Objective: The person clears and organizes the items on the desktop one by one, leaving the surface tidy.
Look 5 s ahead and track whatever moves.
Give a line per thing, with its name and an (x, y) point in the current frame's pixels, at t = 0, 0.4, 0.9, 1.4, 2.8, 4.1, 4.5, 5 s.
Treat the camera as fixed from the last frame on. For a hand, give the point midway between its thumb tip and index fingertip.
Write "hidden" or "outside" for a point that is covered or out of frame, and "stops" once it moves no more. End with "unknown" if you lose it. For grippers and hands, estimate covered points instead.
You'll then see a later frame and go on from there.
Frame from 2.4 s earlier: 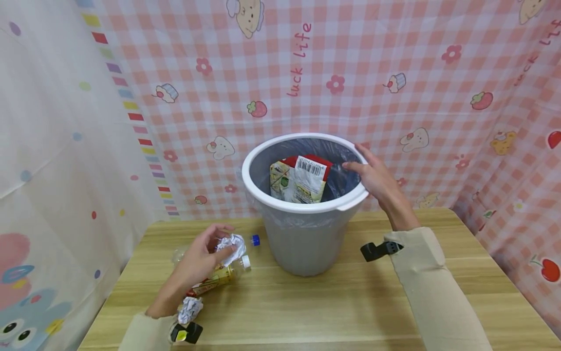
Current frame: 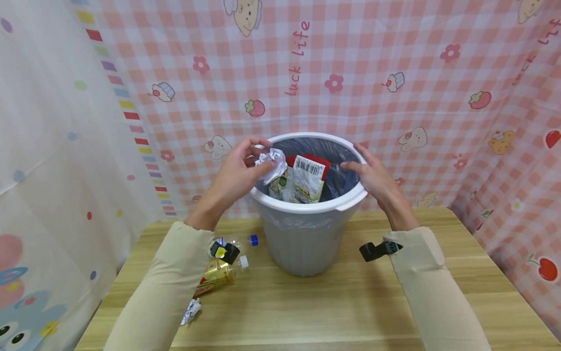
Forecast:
left hand: (273, 157) (274, 158) (274, 159) (275, 159) (269, 161) (215, 204) (197, 222) (174, 247)

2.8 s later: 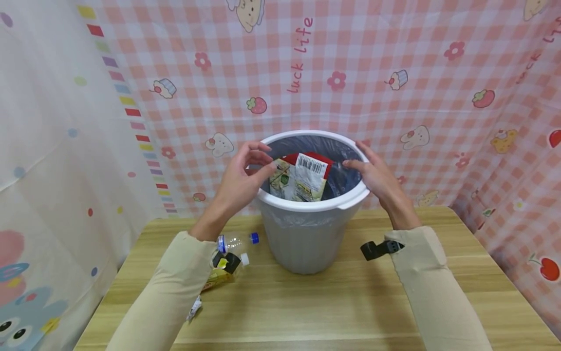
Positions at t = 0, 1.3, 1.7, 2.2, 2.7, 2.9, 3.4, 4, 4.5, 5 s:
crumpled white paper ball: hidden (156, 326) (156, 326) (156, 326) (156, 326) (156, 326) (156, 326) (156, 322) (156, 318) (153, 309)
left hand: (271, 159) (217, 202) (198, 220) (175, 244) (161, 274) (159, 284) (158, 302) (160, 309) (160, 305) (157, 295)

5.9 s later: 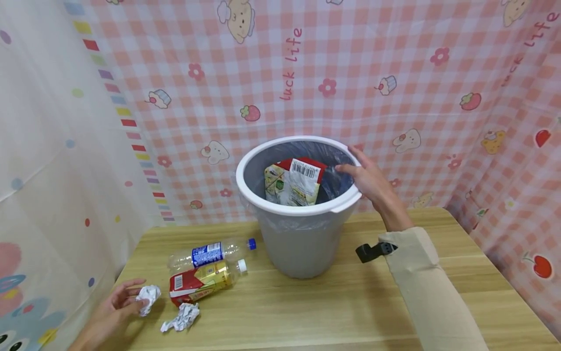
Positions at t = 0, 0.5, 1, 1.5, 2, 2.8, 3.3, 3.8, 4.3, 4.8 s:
crumpled white paper ball: (148, 298) (146, 280) (154, 263) (170, 239) (186, 221) (205, 197) (220, 183) (239, 172) (259, 170) (273, 170)
left hand: (153, 287) (150, 266) (157, 249) (170, 228) (186, 212) (202, 191) (217, 177) (234, 168) (255, 166) (269, 165)

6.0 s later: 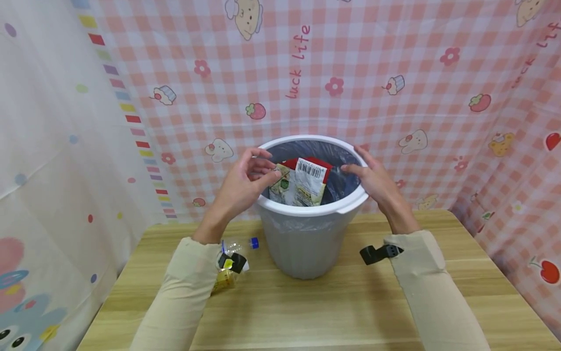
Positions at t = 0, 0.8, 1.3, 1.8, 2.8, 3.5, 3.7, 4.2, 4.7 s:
left hand: (275, 166) (276, 169) (260, 167) (237, 171) (210, 206) (190, 248) (186, 261) (180, 287) (185, 293)

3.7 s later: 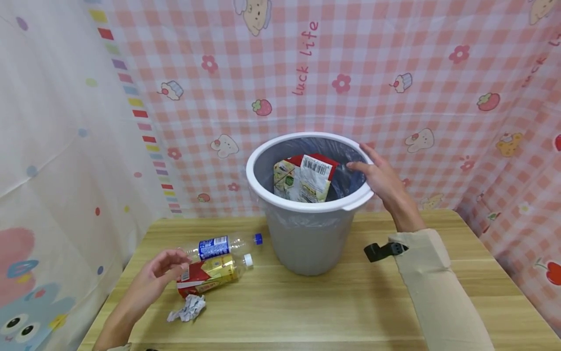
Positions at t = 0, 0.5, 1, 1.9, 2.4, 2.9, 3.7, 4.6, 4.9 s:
crumpled white paper ball: (191, 308) (191, 308) (191, 308) (195, 306) (196, 306) (195, 307) (193, 303) (192, 285) (192, 282)
left hand: (191, 255) (185, 281) (190, 287) (198, 293) (202, 295) (202, 294) (200, 290) (198, 273) (197, 269)

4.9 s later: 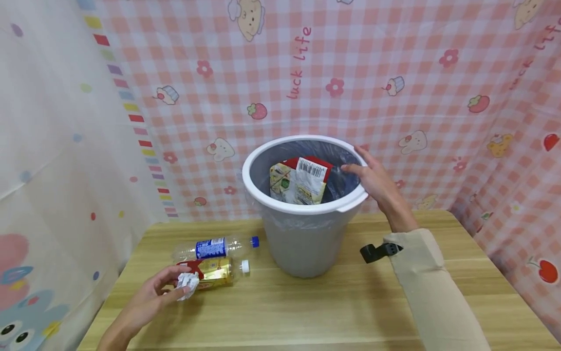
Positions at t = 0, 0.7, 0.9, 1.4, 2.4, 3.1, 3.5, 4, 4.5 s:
crumpled white paper ball: (188, 285) (192, 262) (194, 253) (204, 227) (231, 183) (256, 167) (269, 165) (275, 169) (276, 170)
left hand: (194, 272) (198, 253) (199, 242) (209, 220) (234, 180) (257, 164) (269, 160) (272, 163) (273, 163)

